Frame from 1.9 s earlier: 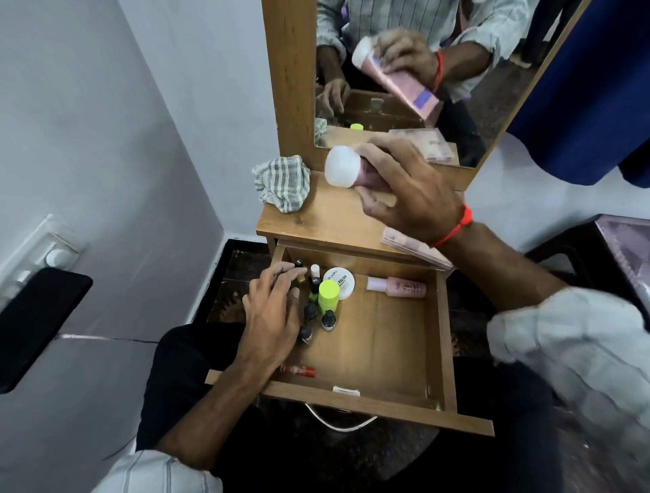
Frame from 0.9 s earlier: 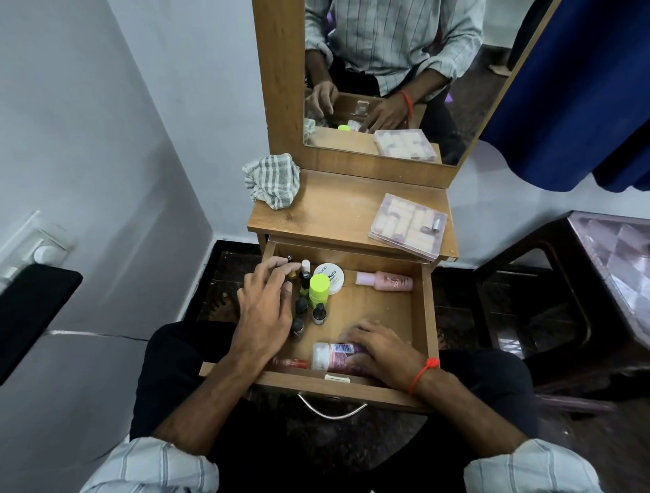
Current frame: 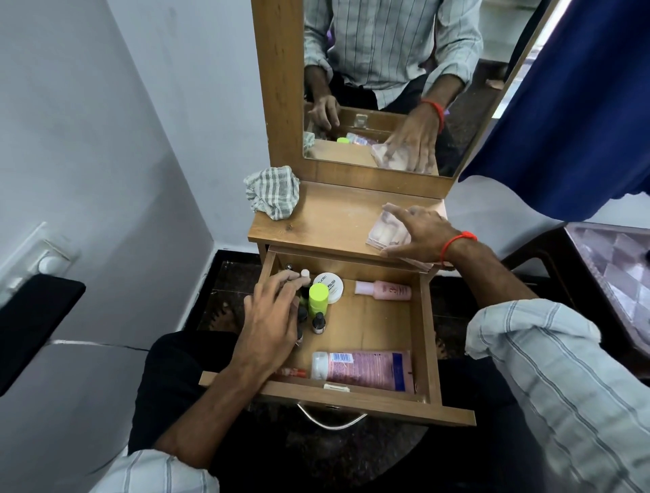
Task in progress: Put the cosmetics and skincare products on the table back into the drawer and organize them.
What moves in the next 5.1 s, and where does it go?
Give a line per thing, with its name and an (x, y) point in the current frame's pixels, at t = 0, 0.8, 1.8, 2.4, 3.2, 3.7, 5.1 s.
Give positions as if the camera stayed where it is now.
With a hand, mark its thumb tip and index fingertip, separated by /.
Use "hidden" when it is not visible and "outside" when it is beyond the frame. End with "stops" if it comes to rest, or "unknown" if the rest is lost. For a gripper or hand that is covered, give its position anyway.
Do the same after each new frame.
clear plastic case of pink nails: (404, 236) (363, 320) (368, 330) (370, 336) stops
bottle with lime green cap: (318, 298) (318, 298) (318, 298) (318, 298) (318, 298) (318, 298) (297, 289)
dark nail polish with black cap: (319, 323) (319, 323) (319, 323) (319, 323) (319, 320) (301, 320) (287, 322)
nail polish with white cap: (305, 278) (305, 278) (305, 278) (305, 278) (305, 278) (305, 278) (293, 268)
left hand: (292, 302)/(305, 279) (292, 300)/(303, 278) (288, 299)/(303, 277) (288, 300)/(303, 279) (252, 307)/(265, 282) (274, 308)/(277, 287) (282, 263)/(285, 253)
right hand: (382, 254)/(386, 207) (346, 346)/(341, 287) (351, 334)/(341, 299) (361, 333)/(343, 299) (315, 335)/(328, 333) (304, 332)/(312, 329) (290, 307)/(299, 272)

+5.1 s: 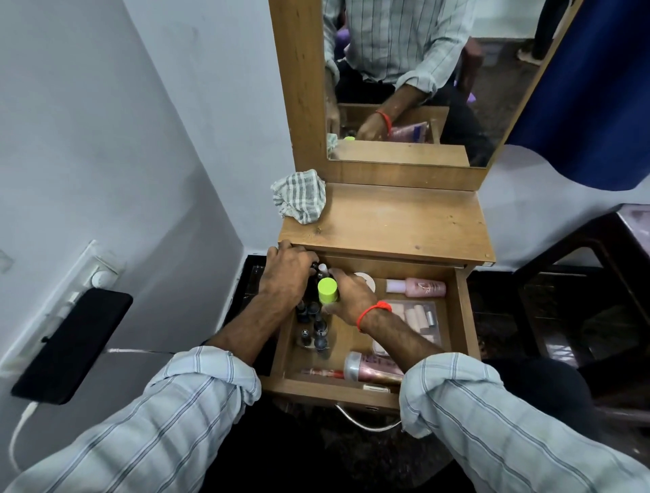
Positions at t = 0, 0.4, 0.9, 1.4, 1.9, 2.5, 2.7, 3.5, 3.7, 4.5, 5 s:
small pink bottle: (416, 288) (416, 288) (416, 288) (416, 288) (416, 288) (414, 288) (412, 291) (418, 300) (408, 299) (420, 301) (420, 301)
round white jar: (364, 282) (364, 282) (364, 282) (364, 282) (364, 282) (364, 282) (364, 282) (371, 289) (372, 289) (366, 297) (363, 336)
left hand: (312, 267)/(314, 256) (298, 270)/(307, 253) (327, 288)/(326, 267) (325, 316)/(324, 307) (317, 321)/(322, 311) (317, 326)/(321, 315) (317, 326)/(321, 316) (317, 325)/(321, 315) (315, 324)/(319, 315) (311, 327)/(322, 314) (309, 326)/(323, 313)
right hand: (323, 310)/(330, 274) (336, 307)/(340, 272) (350, 305)/(340, 303) (340, 353)/(342, 353) (395, 334)/(377, 310) (410, 307)/(395, 283) (423, 301)/(403, 281) (397, 311)/(372, 286) (407, 300)/(382, 275) (404, 332)/(396, 319) (403, 361)/(399, 348)

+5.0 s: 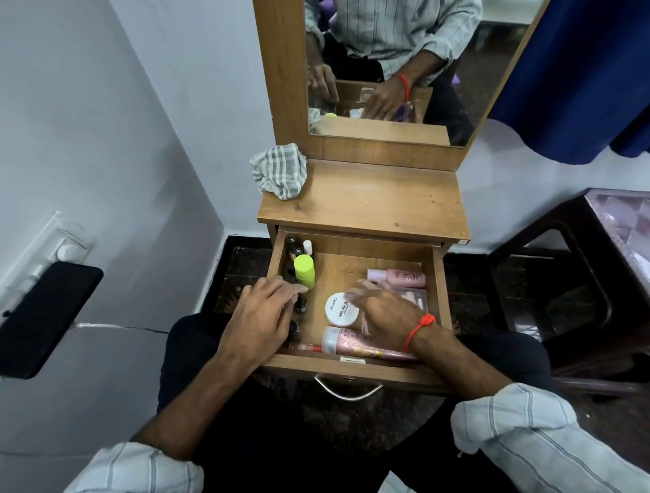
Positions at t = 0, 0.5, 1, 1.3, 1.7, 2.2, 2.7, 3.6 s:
wooden drawer with metal handle: (355, 310) (355, 310) (355, 310) (355, 302) (356, 268) (358, 256) (361, 242) (363, 250)
left hand: (288, 301)/(302, 288) (290, 299)/(302, 287) (305, 302)/(309, 289) (308, 293)/(313, 280) (322, 292)/(323, 273) (332, 337)/(314, 275) (341, 316)/(318, 263) (342, 251)/(341, 223)
right hand: (380, 335)/(377, 323) (401, 298)/(384, 270) (347, 353)/(348, 328) (349, 336)/(354, 311) (354, 285)/(361, 265) (356, 326)/(359, 286) (365, 309)/(357, 269) (370, 267)/(361, 237)

